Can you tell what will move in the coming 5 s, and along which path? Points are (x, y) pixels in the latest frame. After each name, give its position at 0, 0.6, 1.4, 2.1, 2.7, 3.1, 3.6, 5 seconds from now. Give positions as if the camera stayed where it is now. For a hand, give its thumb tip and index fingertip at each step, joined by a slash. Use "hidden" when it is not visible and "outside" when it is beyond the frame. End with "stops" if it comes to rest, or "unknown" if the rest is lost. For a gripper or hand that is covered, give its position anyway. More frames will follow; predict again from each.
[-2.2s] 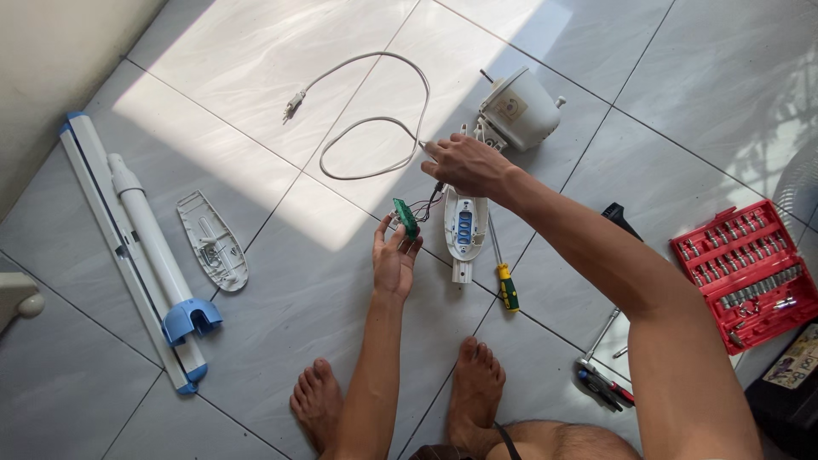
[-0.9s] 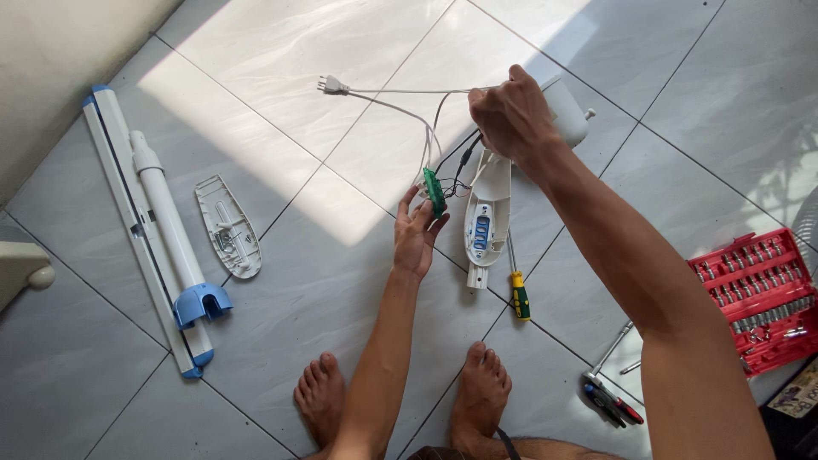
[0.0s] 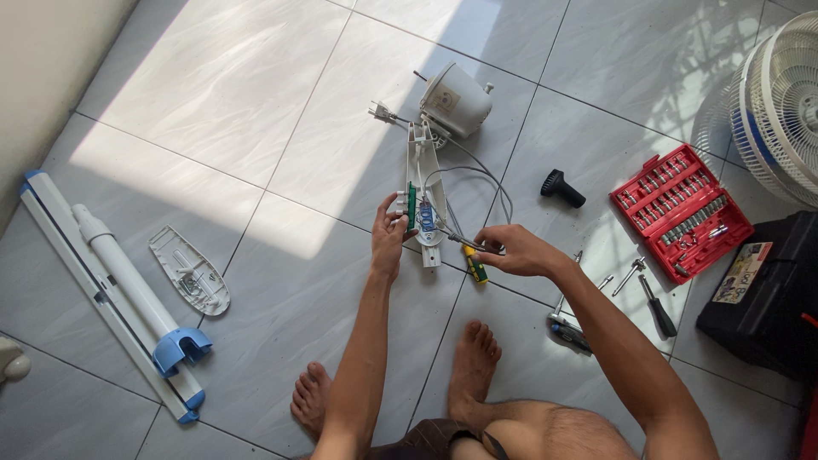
green circuit board with switches: (410, 206) (417, 218) (416, 216) (426, 210) (426, 211) (429, 216) (421, 219) (424, 225)
grey power cord with plug: (479, 185) (457, 188) (543, 189) (539, 208) stops
left hand: (405, 217)/(396, 194) (409, 225)/(408, 215) (412, 225)/(406, 217) (424, 220)/(414, 212) (420, 220)/(413, 209) (423, 226)/(421, 207) (420, 230)/(414, 214) (425, 235)/(418, 218)
right hand: (473, 256)/(476, 246) (475, 184)/(487, 184) (593, 209)/(574, 223) (447, 231)/(442, 224) (445, 213)/(446, 208) (445, 219)/(451, 201) (436, 217)/(438, 191) (433, 227)/(438, 214)

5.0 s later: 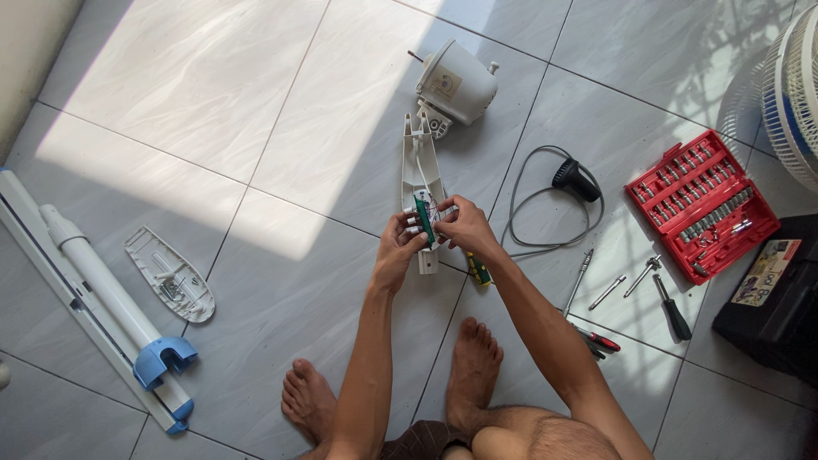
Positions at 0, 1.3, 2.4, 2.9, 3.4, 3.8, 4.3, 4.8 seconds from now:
green circuit board with switches: (424, 221) (412, 227) (436, 213) (439, 217) (417, 219) (417, 209) (405, 228) (403, 228)
white fan neck housing: (421, 183) (421, 183) (422, 193) (426, 196) (419, 195) (400, 208) (411, 201) (412, 197)
left hand: (426, 233)/(418, 213) (417, 241)/(401, 213) (421, 221)/(403, 185) (416, 219)/(408, 214) (411, 225)/(400, 211) (390, 226)/(385, 219) (396, 221)/(395, 214) (400, 220)/(399, 210)
right hand: (434, 224)/(439, 209) (430, 208)/(435, 207) (431, 216)/(434, 194) (435, 219)/(440, 197) (416, 226)/(419, 203) (417, 212)/(416, 193) (401, 229)/(411, 214) (398, 228)/(409, 216)

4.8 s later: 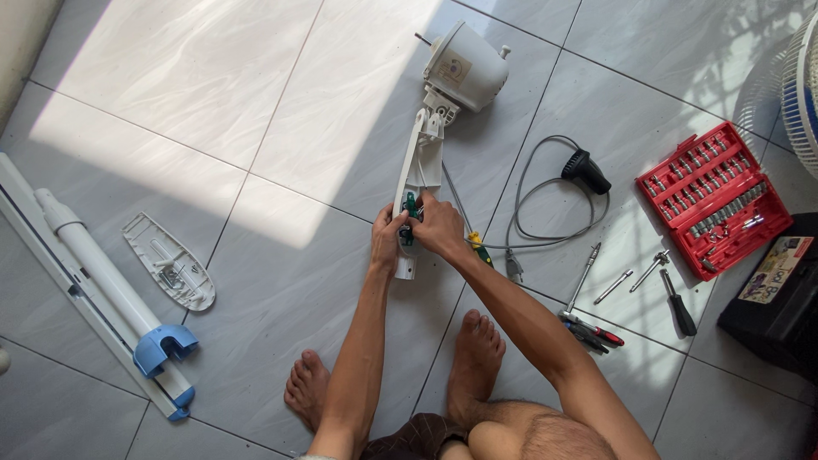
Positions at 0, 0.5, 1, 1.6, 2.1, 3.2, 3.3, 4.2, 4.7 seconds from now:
right hand: (403, 218)/(414, 206) (409, 210)/(426, 198) (423, 221)/(424, 202) (421, 240)/(415, 211) (415, 239)/(411, 202) (417, 239)/(421, 193) (425, 231)/(433, 183) (449, 228)/(446, 219) (450, 224)/(450, 213)

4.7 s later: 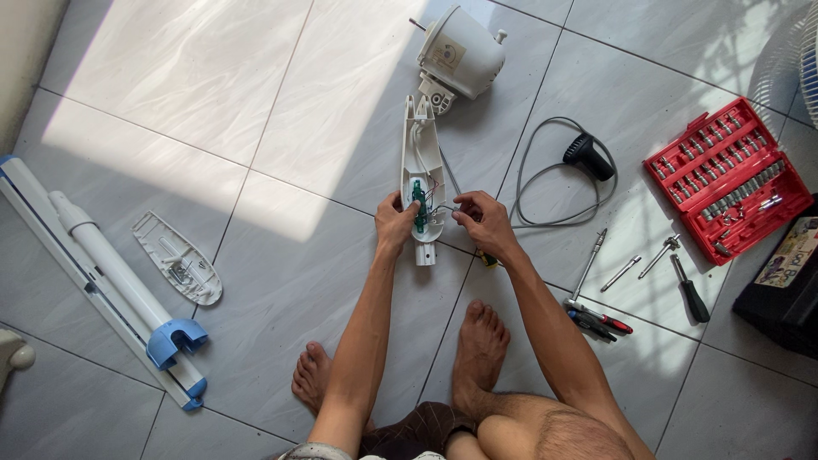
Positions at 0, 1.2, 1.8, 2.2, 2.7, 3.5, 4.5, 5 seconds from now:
right hand: (452, 213)/(451, 202) (432, 218)/(434, 213) (452, 220)/(448, 212) (454, 226)/(455, 211) (445, 225)/(441, 218) (443, 221)/(438, 215) (438, 223)/(440, 207) (436, 226)/(433, 197)

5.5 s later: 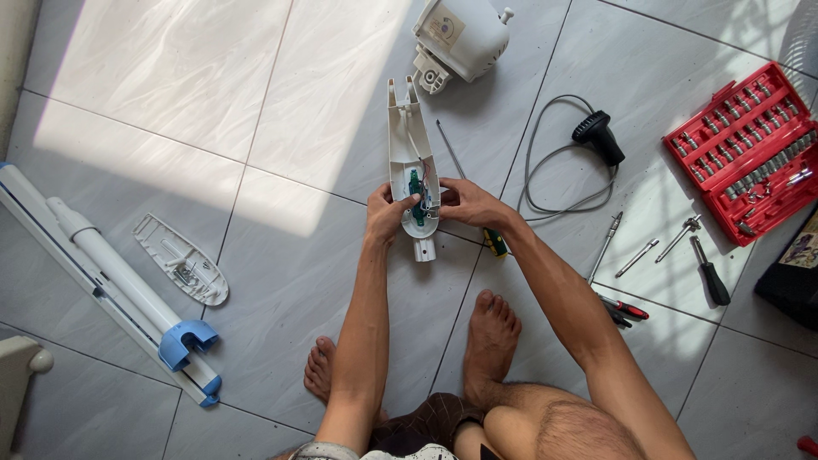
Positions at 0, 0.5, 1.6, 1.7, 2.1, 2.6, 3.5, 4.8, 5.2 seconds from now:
right hand: (433, 216)/(423, 186) (438, 210)/(424, 180) (418, 171)/(429, 164) (419, 166)/(433, 161) (424, 146)/(433, 117) (435, 170)/(439, 168) (436, 166)/(429, 166) (424, 166)/(423, 149) (420, 175)/(414, 147)

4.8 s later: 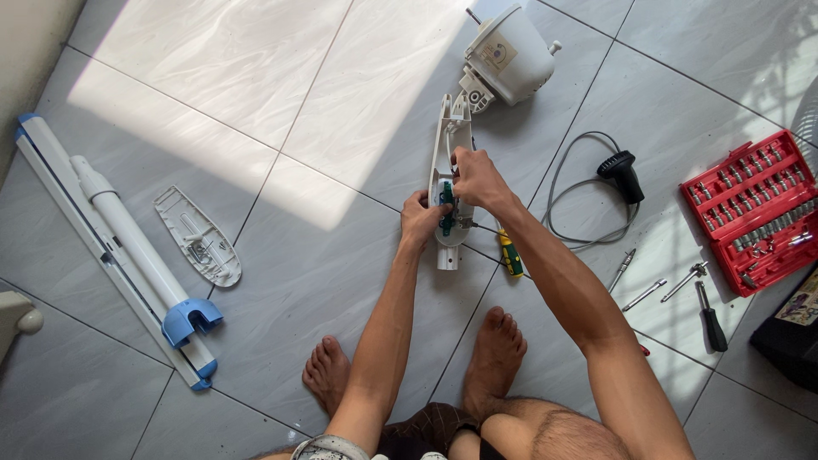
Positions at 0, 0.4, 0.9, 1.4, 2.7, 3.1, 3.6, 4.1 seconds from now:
white oval cover plate: (198, 236) (198, 236) (198, 236) (198, 236) (198, 236) (198, 236) (198, 236) (199, 219)
left hand: (449, 207)/(435, 194) (448, 207)/(435, 195) (449, 207)/(436, 193) (448, 206)/(434, 194) (455, 194)/(430, 195) (458, 191)/(427, 186) (310, 166)/(296, 148) (234, 218)/(194, 194)
right hand: (453, 183)/(454, 168) (449, 192)/(446, 164) (445, 184)/(447, 172) (455, 179)/(454, 167) (461, 199)/(465, 183) (462, 206)/(470, 181) (490, 162)/(492, 146) (389, 203)/(382, 198)

